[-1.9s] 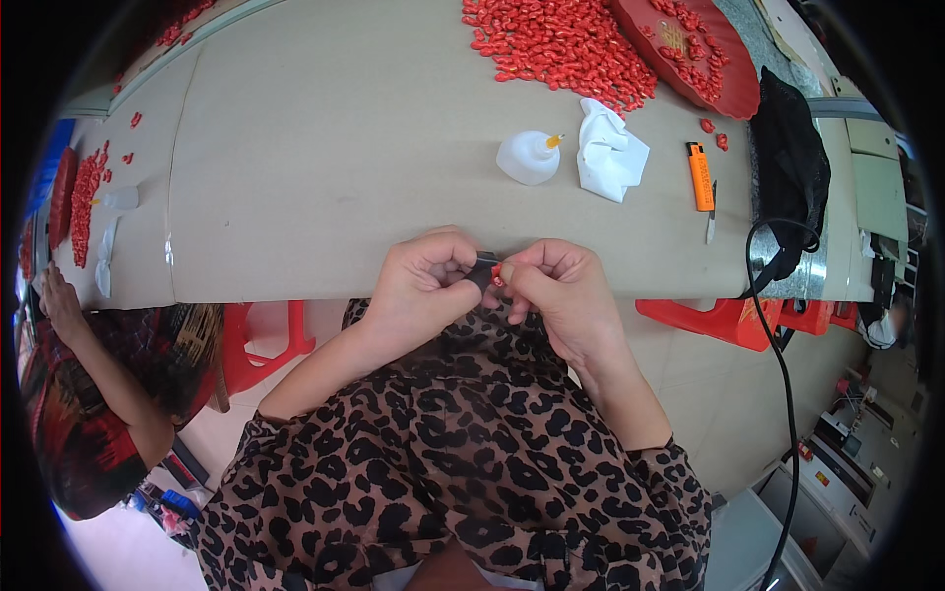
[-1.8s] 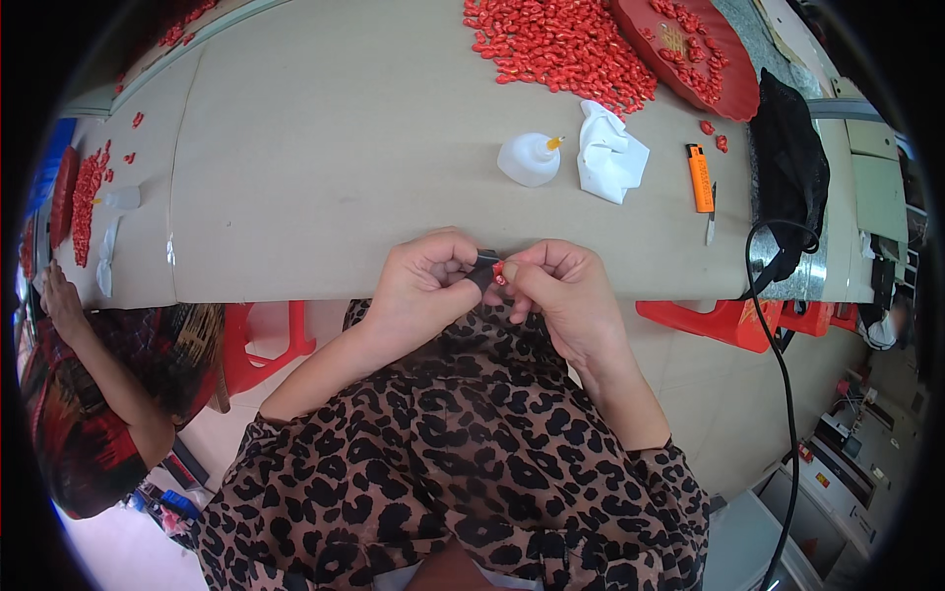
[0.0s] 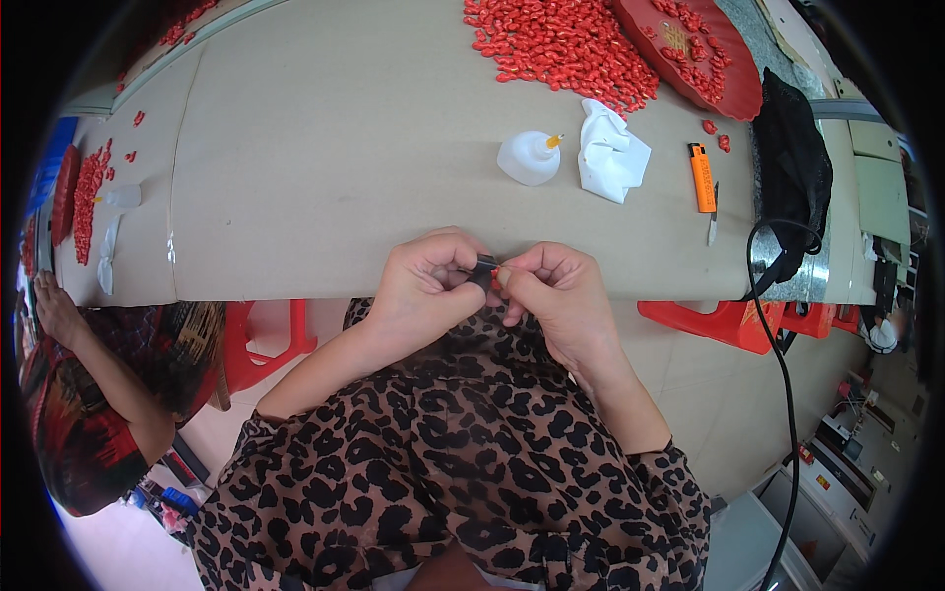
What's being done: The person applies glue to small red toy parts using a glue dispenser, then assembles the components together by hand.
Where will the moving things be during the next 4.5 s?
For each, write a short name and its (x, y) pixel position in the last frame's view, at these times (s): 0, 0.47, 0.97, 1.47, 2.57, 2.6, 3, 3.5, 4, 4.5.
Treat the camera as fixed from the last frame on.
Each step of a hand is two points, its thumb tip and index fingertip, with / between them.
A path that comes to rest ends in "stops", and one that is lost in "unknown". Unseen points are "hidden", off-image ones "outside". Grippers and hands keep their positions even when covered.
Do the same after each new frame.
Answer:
red toy part cluster: (496, 278) (501, 259) stops
left hand: (483, 287)/(482, 281) (484, 254)/(491, 245) unknown
right hand: (507, 271)/(504, 277) (527, 255)/(513, 260) (529, 251)/(514, 260) unknown

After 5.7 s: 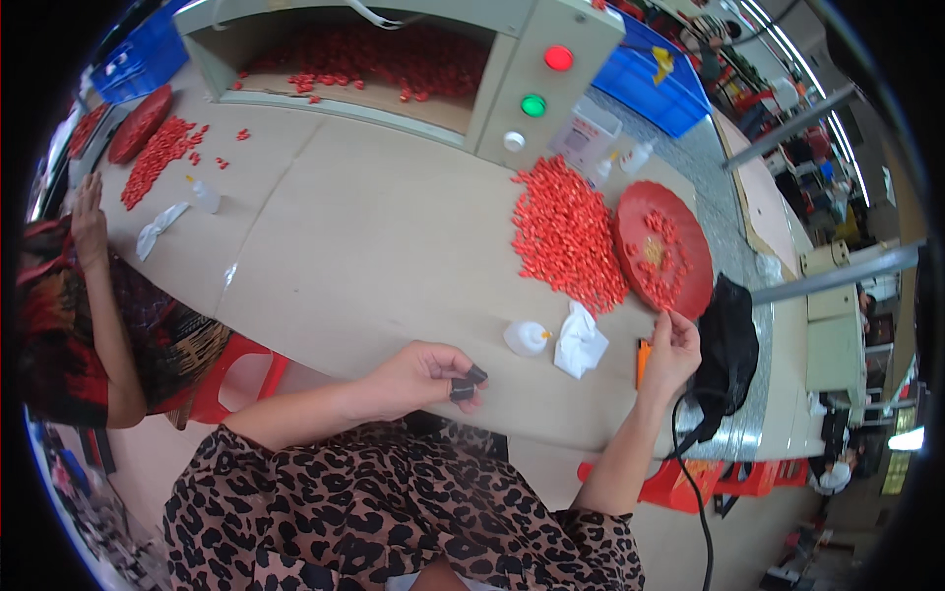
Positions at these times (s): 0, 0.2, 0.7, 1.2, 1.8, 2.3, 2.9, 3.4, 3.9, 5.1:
white glue bottle with yellow nozzle: (526, 338) (526, 338) (526, 338) (526, 338) (526, 338) (526, 338) (526, 338) (548, 349) (555, 380) (536, 384)
red toy part cluster: hidden hidden hidden hidden (470, 331) (479, 368) (474, 351) stops
left hand: (471, 383)/(480, 380) (449, 246)/(458, 242) (426, 59)/(425, 54) (404, 95)/(409, 82) (463, 339)/(476, 320) (469, 380)/(480, 364) (462, 365)/(473, 349) stops
right hand: (668, 319)/(671, 318) (672, 299)/(676, 300) (667, 313)/(669, 313) (665, 315)/(665, 315) (584, 370)/(588, 364) (489, 372)/(487, 361) (523, 358)/(555, 346) (546, 356)/(563, 332) (577, 385)/(572, 364) (542, 382)/(556, 374)

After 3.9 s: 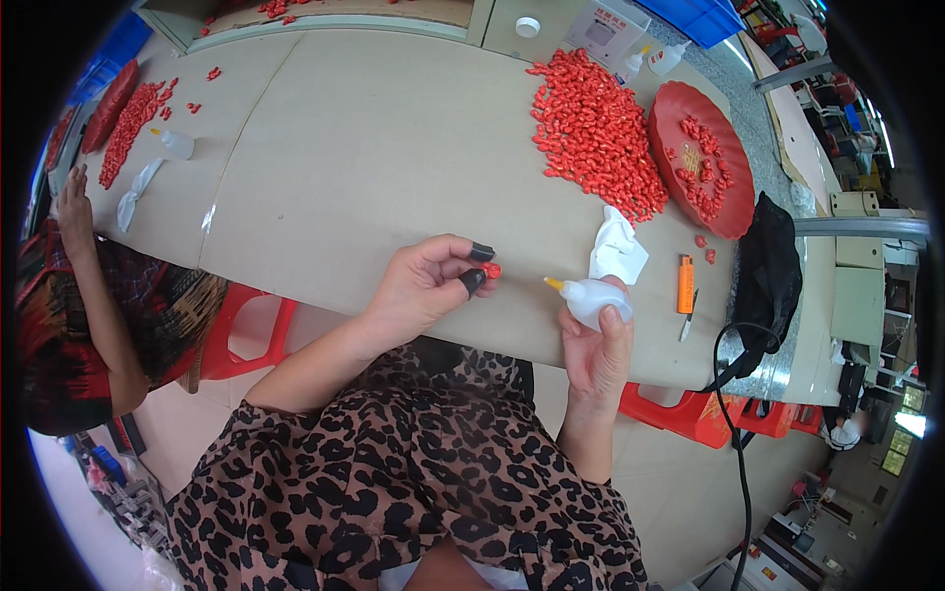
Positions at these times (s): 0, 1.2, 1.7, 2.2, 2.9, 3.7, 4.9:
white glue bottle with yellow nozzle: (594, 301) (571, 306) stops
right hand: (617, 308)/(609, 282) (576, 304)/(591, 294) stops

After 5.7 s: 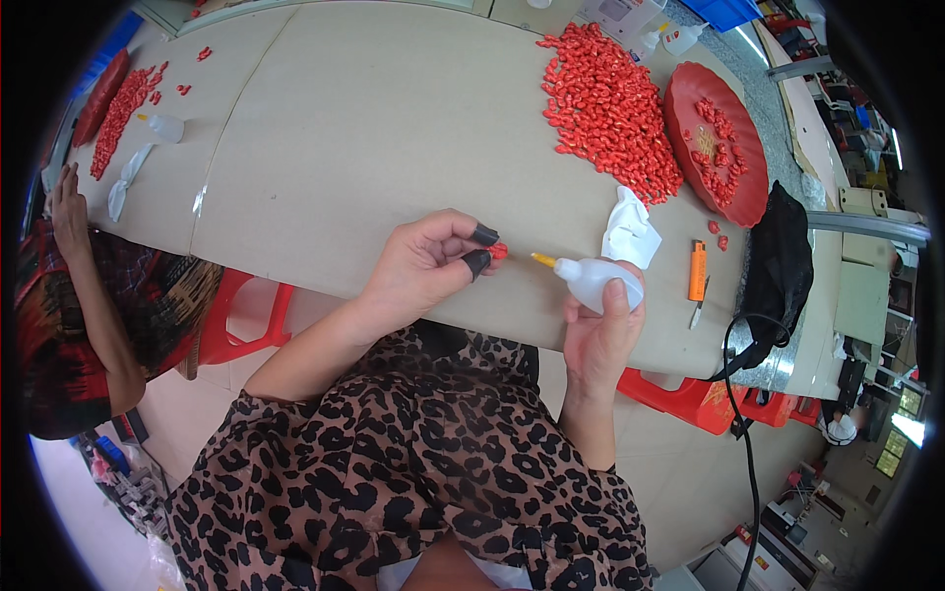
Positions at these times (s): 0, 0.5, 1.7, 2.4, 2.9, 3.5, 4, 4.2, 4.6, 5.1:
white glue bottle with yellow nozzle: (601, 284) (568, 225) (567, 288) (558, 222) (554, 214) stops
red toy part cluster: (498, 251) (487, 238) (482, 244) (483, 248) (508, 270) (515, 277) (518, 289) (522, 292) (522, 296) (524, 300)
small red toy piece: hidden hidden hidden hidden hidden hidden (593, 274) (567, 290) (550, 293) (543, 299)
left hand: (474, 265)/(493, 245) (473, 253)/(477, 238) (473, 257)/(476, 240) (475, 262)/(485, 230) (504, 283)/(511, 257) (500, 285)/(512, 264) (506, 284)/(519, 270) (510, 290)/(520, 274) (509, 297)/(519, 277) (509, 309)/(518, 278)
right hand: (615, 282)/(617, 267) (555, 238)/(582, 213) (555, 292)/(576, 274) (547, 234)/(573, 212) (650, 225)/(663, 211) (658, 208)/(662, 210) (605, 278)/(601, 268) (580, 298)/(576, 286) (561, 304)/(560, 290) (557, 309)/(551, 304)

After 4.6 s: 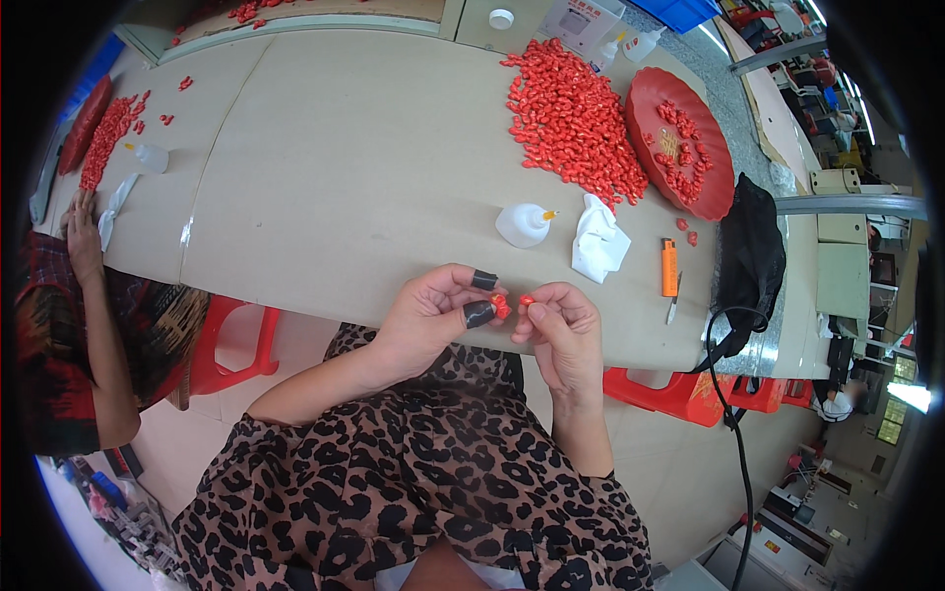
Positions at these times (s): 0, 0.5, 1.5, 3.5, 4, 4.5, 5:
red toy part cluster: (499, 306) (501, 309) (504, 320) stops
small red toy piece: (526, 300) (519, 306) (511, 319) (505, 318) (505, 325) stops
left hand: (486, 307)/(494, 288) (487, 318)/(493, 289) (483, 331)/(500, 311) (483, 322)/(491, 310) (484, 326)/(492, 323) (485, 331)/(493, 319) (482, 325)/(493, 313)
right hand: (536, 310)/(534, 297) (533, 315)/(527, 311) (523, 328)/(519, 325) (513, 331)/(515, 318) (513, 338)/(520, 326) (512, 340)/(513, 330) (521, 331)/(516, 325)

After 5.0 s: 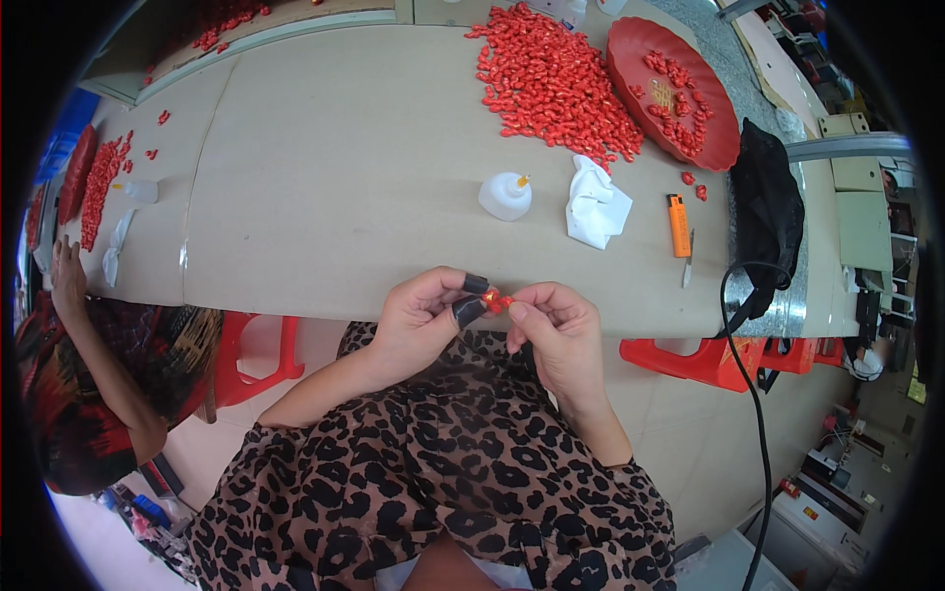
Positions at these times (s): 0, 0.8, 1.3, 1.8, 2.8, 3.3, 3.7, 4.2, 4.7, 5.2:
left hand: (477, 306)/(487, 292) (473, 306)/(481, 289) (477, 311)/(484, 300) (476, 320)/(484, 318) (476, 319)/(477, 325) (468, 318)/(472, 325) (475, 317)/(476, 325) (464, 318)/(474, 322) (474, 307)/(478, 307) (473, 307)/(473, 312)
right hand: (518, 308)/(513, 302) (504, 316)/(506, 308) (504, 317)/(507, 308) (506, 325)/(509, 313) (507, 328)/(509, 315) (507, 328)/(509, 316) (506, 328)/(510, 316) (507, 327)/(508, 316) stops

